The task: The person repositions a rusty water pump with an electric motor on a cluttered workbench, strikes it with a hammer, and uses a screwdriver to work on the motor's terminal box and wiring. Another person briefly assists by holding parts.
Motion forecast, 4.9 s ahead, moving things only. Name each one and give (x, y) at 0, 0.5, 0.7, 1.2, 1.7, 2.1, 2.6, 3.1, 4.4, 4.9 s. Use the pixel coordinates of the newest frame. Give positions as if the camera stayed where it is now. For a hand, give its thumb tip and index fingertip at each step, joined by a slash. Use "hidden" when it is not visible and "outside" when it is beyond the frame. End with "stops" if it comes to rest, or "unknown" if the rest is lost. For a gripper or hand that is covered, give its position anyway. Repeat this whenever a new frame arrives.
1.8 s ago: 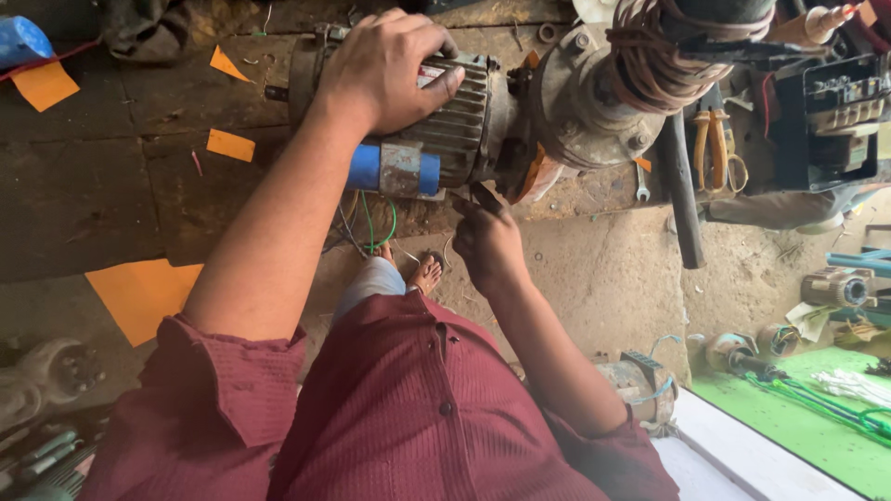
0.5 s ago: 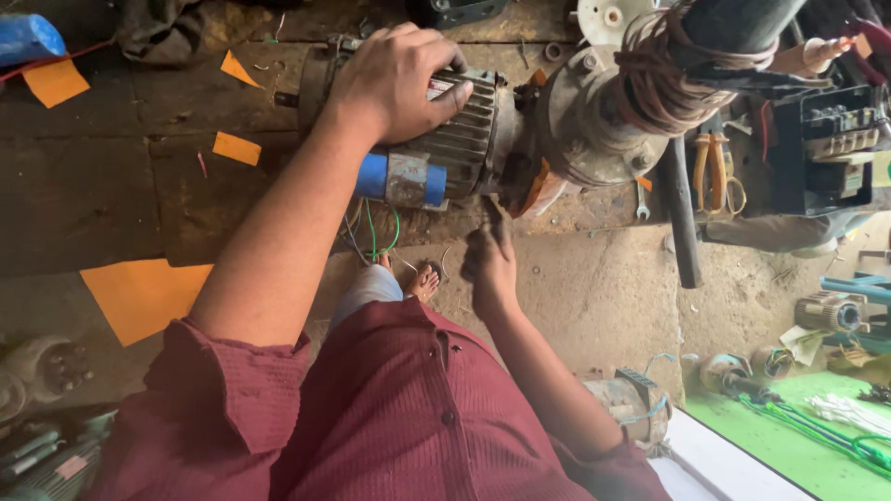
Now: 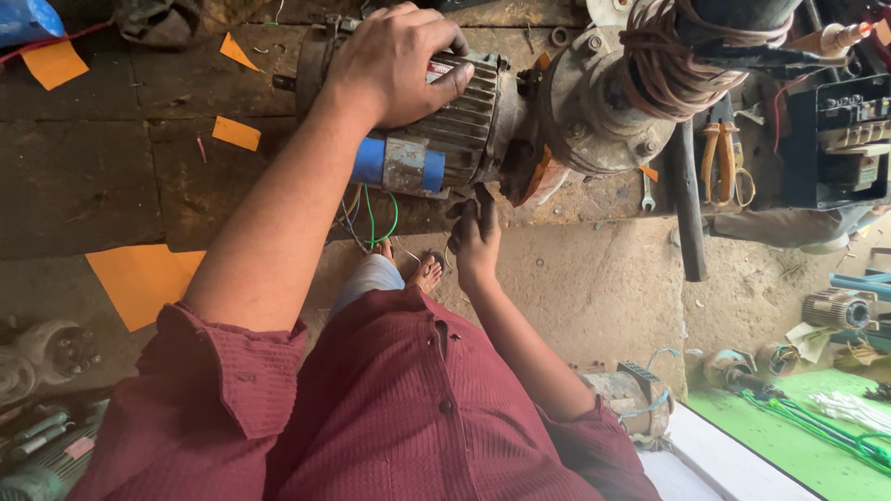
right hand: (468, 206)/(476, 180) (482, 215)/(486, 189) (479, 199)/(479, 178) (487, 196)/(481, 188) (474, 210)/(481, 182) (475, 210)/(484, 177) (478, 195)/(480, 187) (481, 198)/(479, 181) (477, 192)/(478, 193) (485, 209)/(484, 190)

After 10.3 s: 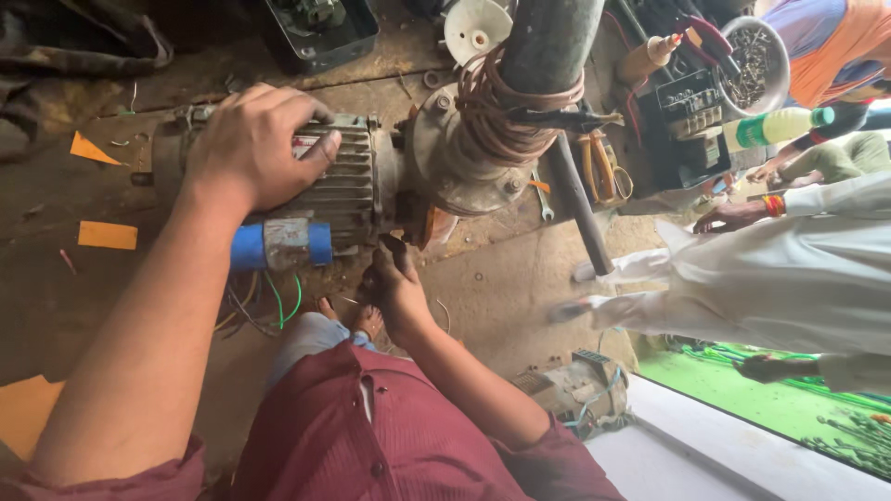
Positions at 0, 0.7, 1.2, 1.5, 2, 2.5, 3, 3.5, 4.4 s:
left hand: (336, 138)/(319, 117) (342, 139)/(321, 120) (337, 133)/(316, 119) (336, 130)/(318, 117) (336, 132)/(318, 117) (337, 132)/(316, 118) (339, 134)/(319, 119) (344, 133)/(335, 111) (366, 123)/(381, 103)
right hand: (381, 256)/(383, 237) (388, 248)/(395, 256) (387, 243)/(382, 224) (386, 242)/(383, 221) (379, 240)/(377, 223) (374, 247)/(379, 240) (378, 250)/(382, 243) (388, 277)/(386, 256) (390, 117)/(396, 116)

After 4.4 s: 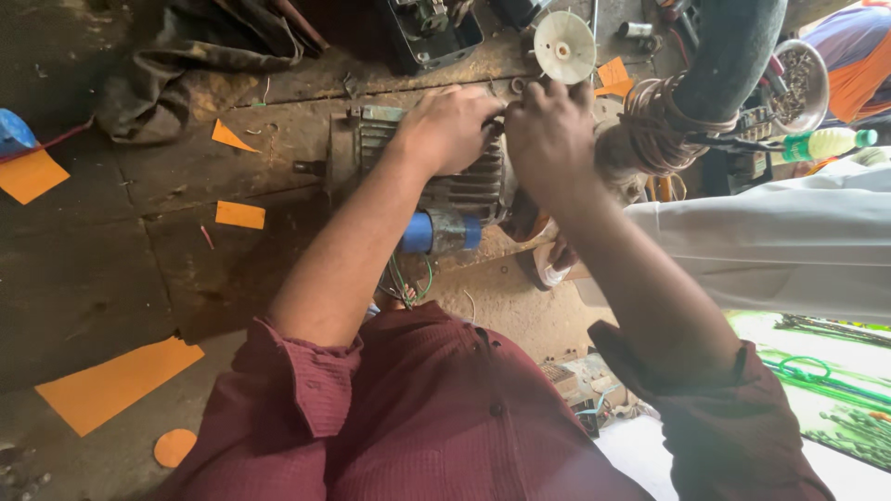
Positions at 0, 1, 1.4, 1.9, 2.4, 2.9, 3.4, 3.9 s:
left hand: (487, 128)/(500, 110) (478, 132)/(479, 134) (473, 132)/(477, 136) (473, 126)/(476, 129) (469, 133)/(479, 129) (461, 126)/(454, 116) (451, 136)/(444, 121) (448, 134)/(441, 122)
right hand: (515, 124)/(518, 123) (509, 148)/(513, 145) (508, 148)/(514, 145) (514, 134)/(524, 108) (511, 144)/(524, 138) (475, 211)/(479, 189) (480, 248)/(478, 230) (477, 239)/(474, 221)

